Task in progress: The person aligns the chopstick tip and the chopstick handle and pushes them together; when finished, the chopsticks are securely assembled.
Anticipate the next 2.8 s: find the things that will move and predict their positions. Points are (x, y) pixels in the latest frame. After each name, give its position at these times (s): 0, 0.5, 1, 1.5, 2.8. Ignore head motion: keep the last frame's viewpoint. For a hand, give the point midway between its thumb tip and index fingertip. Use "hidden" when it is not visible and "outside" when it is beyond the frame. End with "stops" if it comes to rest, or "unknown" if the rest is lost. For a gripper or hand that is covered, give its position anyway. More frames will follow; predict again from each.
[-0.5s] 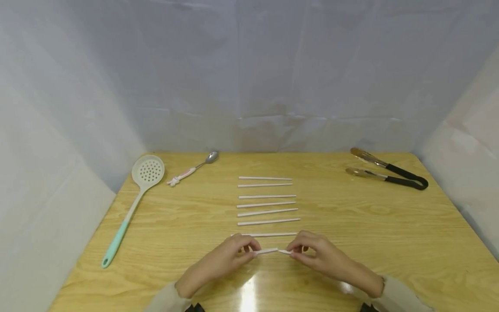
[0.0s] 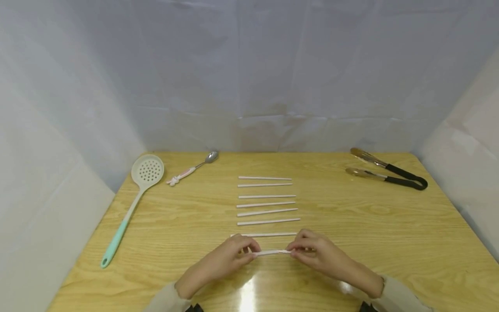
white chopstick handle: (264, 253) (259, 245) (260, 244) (258, 241) (258, 250)
white chopstick tip: (288, 251) (284, 246) (284, 245) (281, 242) (288, 244)
left hand: (253, 252) (256, 244) (257, 243) (256, 240) (249, 248)

